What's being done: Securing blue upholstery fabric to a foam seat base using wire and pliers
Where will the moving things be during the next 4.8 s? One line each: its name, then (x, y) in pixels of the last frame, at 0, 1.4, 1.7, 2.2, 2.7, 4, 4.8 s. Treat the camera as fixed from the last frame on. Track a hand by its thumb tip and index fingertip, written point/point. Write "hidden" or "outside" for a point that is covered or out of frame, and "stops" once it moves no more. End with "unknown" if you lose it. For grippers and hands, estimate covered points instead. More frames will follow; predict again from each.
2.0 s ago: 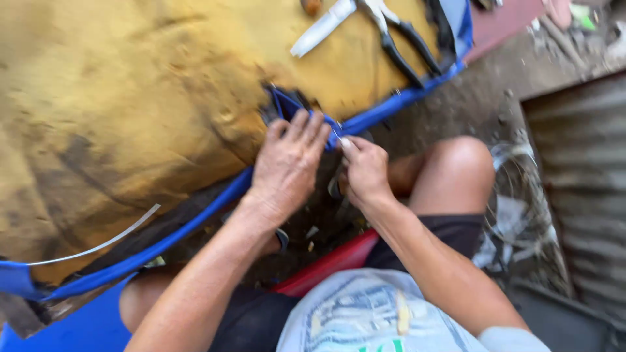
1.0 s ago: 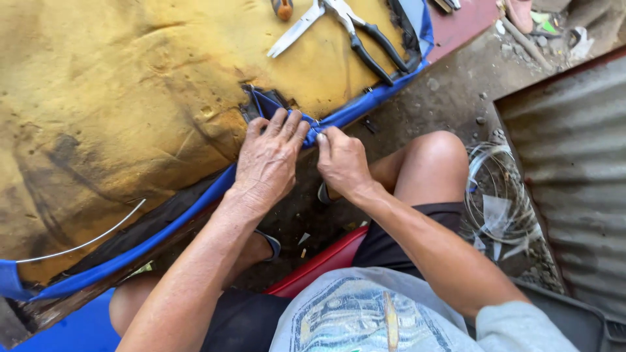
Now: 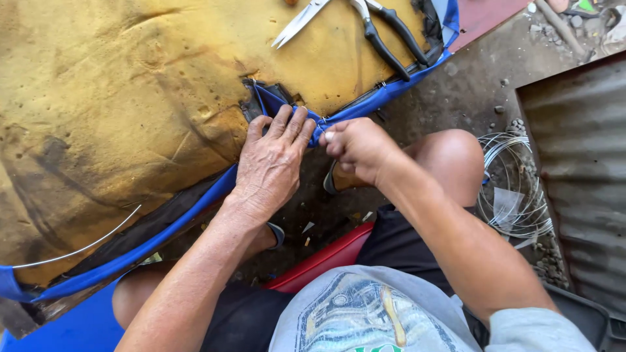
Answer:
short piece of metal wire: (325, 131) (310, 145) (307, 144) (322, 148) (320, 148) (330, 151) (327, 147)
left hand: (295, 151)/(311, 122) (301, 164)/(316, 121) (300, 166)/(314, 121) (306, 151)/(319, 125) (310, 123)/(313, 124) (317, 125)/(309, 123) (313, 122)/(302, 122)
right hand: (328, 140)/(319, 140) (322, 142)/(314, 146) (319, 140)/(314, 144) (325, 142)/(321, 146) (329, 141)/(323, 145) (335, 139)/(331, 141) (341, 133)/(348, 128)

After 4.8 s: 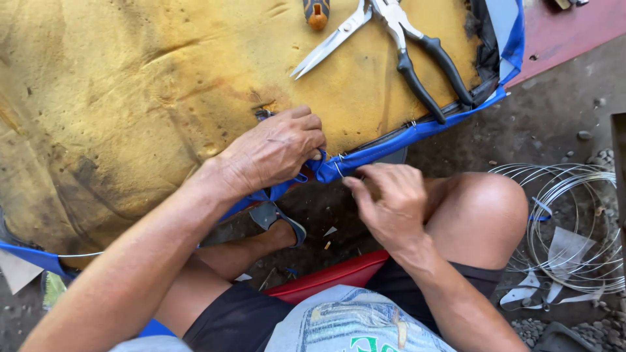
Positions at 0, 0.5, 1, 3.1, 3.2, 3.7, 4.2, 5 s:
silver scissors: (350, 24) (332, 42) (408, 164) hidden hidden hidden hidden hidden
short piece of metal wire: (342, 176) (365, 186) (365, 186) (365, 186) (365, 186) (358, 181) (390, 170) (383, 170)
left hand: (325, 155)/(314, 154) (325, 151)/(323, 153) (324, 151)/(323, 154) (316, 157)/(321, 160) (322, 156)/(324, 155) (332, 151)/(322, 153) (335, 151)/(334, 149) (332, 139)/(341, 140)
right hand: (349, 175)/(358, 169) (357, 34)/(320, 31) (373, 52)/(380, 108) unknown

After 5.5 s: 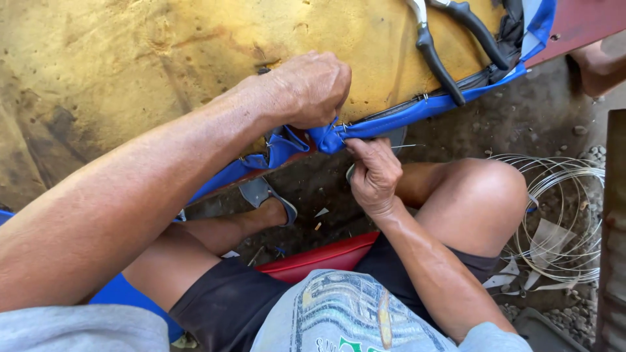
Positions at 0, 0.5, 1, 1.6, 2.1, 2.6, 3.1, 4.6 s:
black-handled pliers: (442, 23) (442, 23) (442, 23) (442, 23) (442, 23) (436, 83) (389, 119) (393, 121)
short piece of metal wire: (372, 145) (359, 147) (345, 146) (342, 141) (358, 158) hidden hidden (314, 56)
blue upholstery fabric: (326, 137) (328, 136) (332, 138) (334, 130) (326, 125) (314, 122) (312, 122) (321, 145)
left hand: (326, 101)/(321, 105) (312, 91)/(333, 101) (327, 113)/(323, 114) (339, 142)/(330, 119) (350, 161)/(328, 120) (348, 150)/(326, 121) (341, 141)/(326, 127) (322, 60)/(307, 100)
right hand: (366, 146)/(348, 142) (354, 145)/(349, 143) (350, 144)/(348, 143) (348, 143)/(344, 142) (424, 96)/(445, 51) (473, 111)/(445, 110) (435, 136)/(431, 132) (439, 127)/(420, 122)

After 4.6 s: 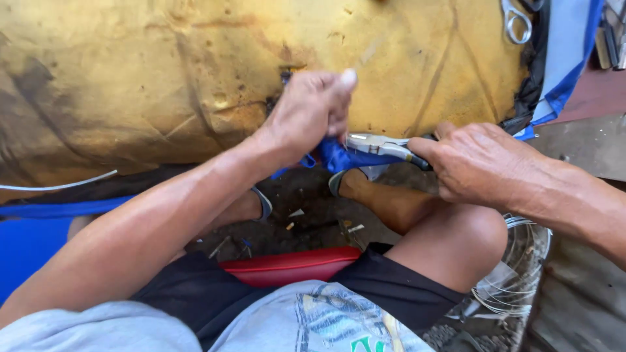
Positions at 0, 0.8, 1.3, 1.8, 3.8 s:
black-handled pliers: (406, 152) (409, 126) (412, 124) (420, 132) (433, 135)
short piece of metal wire: (354, 73) (343, 61) (344, 60) (349, 61) hidden
left hand: (361, 79)/(333, 115) (345, 61)/(321, 94) (345, 62)/(323, 95) (350, 64)/(335, 101) unknown
right hand: (446, 166)/(430, 157) (456, 132)/(439, 120) (434, 126)/(439, 114) (451, 137)/(443, 117) (456, 160)/(447, 123)

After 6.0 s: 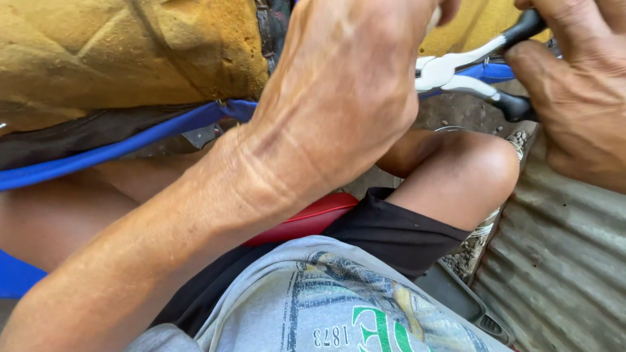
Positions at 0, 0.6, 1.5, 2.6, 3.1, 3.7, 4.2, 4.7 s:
black-handled pliers: (479, 70) (456, 88) (451, 69) (445, 85) (446, 82) (490, 147) (384, 147) (364, 148)
short piece of metal wire: hidden (411, 64) (422, 183) hidden hidden hidden hidden outside
right hand: (556, 103)/(524, 62) (498, 89)/(514, 79) (520, 54)/(488, 34) (506, 79)/(513, 79) (490, 118)/(495, 97) (486, 204)/(456, 170) (395, 162)/(360, 177) (364, 140)/(313, 186)

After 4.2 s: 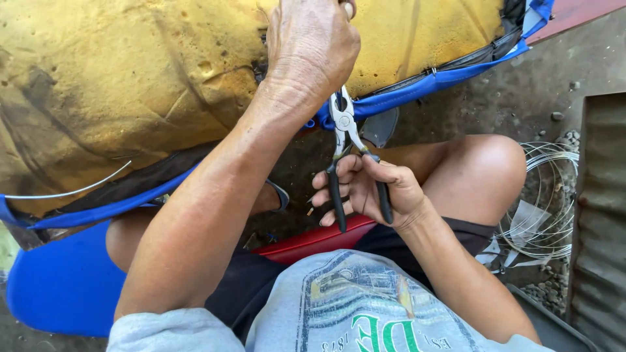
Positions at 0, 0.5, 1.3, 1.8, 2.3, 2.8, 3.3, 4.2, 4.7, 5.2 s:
black-handled pliers: (350, 149) (343, 156) (343, 161) (326, 215) (421, 181) outside stops
short piece of metal wire: hidden (378, 6) (381, 8) (304, 61) (214, 124) (106, 198) (244, 71) (260, 65) (277, 65) (281, 64)
blue upholstery fabric: (326, 115) (326, 115) (326, 115) (326, 115) (326, 115) (326, 115) (307, 121) (306, 120) (301, 124) (307, 123)
left hand: (343, 14)/(345, 18) (363, 25)/(374, 25) (360, 37)/(393, 23) (388, 90)/(428, 78) (155, 76)/outside (227, 226)/(187, 204) (293, 125)/(297, 112) (295, 121)/(296, 122) (292, 139)/(301, 133) (300, 120)/(295, 115)
right hand: (366, 159)/(341, 174) (346, 151)/(313, 189) (345, 206)/(345, 189) (347, 267)/(308, 233) (408, 222)/(397, 181) (351, 101)/(356, 86) (299, 133)/(297, 122) (303, 128)/(300, 127) (300, 130)/(295, 111) (298, 124)/(289, 123)

